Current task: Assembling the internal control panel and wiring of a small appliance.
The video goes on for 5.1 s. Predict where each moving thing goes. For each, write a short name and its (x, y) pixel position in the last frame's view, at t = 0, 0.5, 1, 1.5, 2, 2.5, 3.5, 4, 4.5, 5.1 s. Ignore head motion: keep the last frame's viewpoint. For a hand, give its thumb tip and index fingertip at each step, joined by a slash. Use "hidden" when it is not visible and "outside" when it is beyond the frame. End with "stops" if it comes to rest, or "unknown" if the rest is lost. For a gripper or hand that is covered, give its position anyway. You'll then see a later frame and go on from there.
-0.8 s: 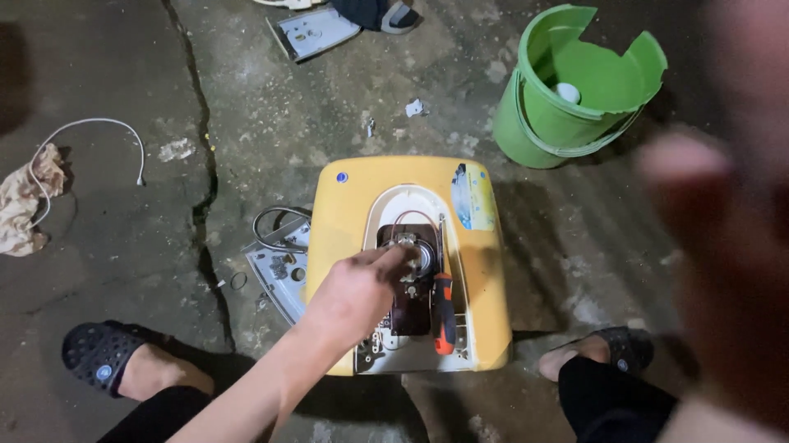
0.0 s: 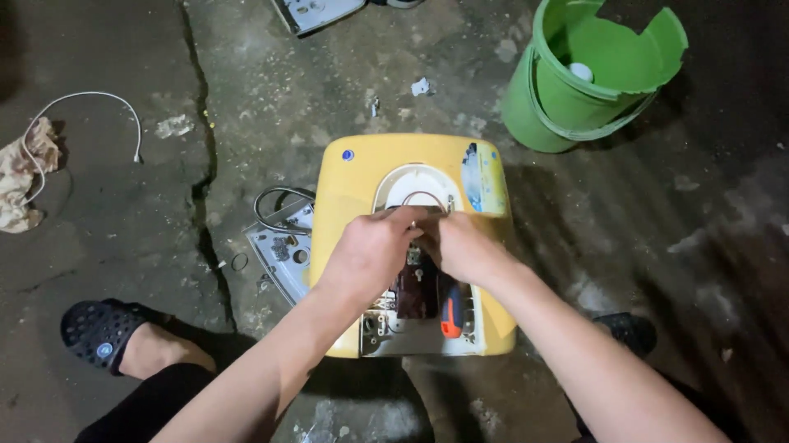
small round metal fitting: hidden hidden hidden hidden hidden hidden hidden (409, 231) (423, 234) (440, 229)
thin metal rod: hidden hidden (425, 223) (386, 190) (337, 149) (415, 203) (426, 222) hidden hidden hidden
left hand: (414, 233)/(422, 218) (412, 232)/(420, 216) (407, 230)/(420, 216) (413, 218)/(426, 201) (314, 150)/(318, 133) (393, 213)/(402, 197) (405, 230)/(422, 219) (396, 244)/(375, 190) (343, 335)/(317, 279) (329, 312)/(319, 297)
right hand: (426, 248)/(422, 240) (421, 245)/(422, 244) (422, 247)/(420, 243) (429, 232)/(424, 227) (464, 186)/(466, 141) (430, 235)/(420, 213) (419, 251)/(422, 252) (416, 250)/(417, 258) (446, 250)/(434, 248) (445, 243)/(432, 239)

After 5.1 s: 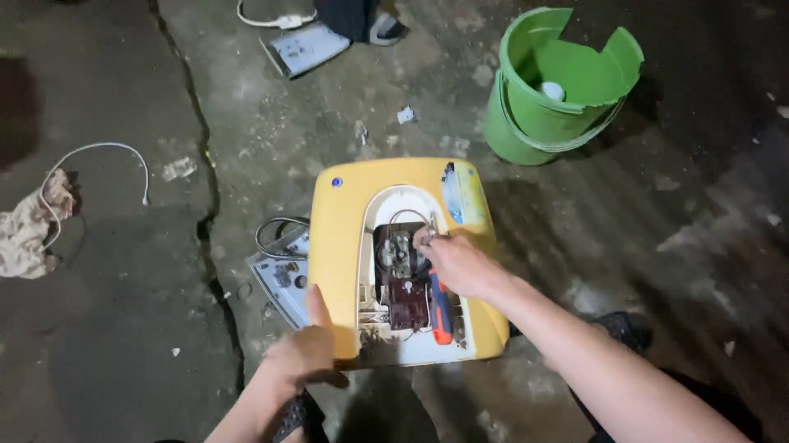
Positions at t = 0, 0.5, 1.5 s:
small round metal fitting: (425, 239) (402, 223) hidden
left hand: (327, 325)/(317, 313) (397, 251)/(394, 217) (403, 224)/(398, 219)
right hand: (431, 252)/(419, 249) (417, 252)/(418, 250) (405, 248)/(411, 249)

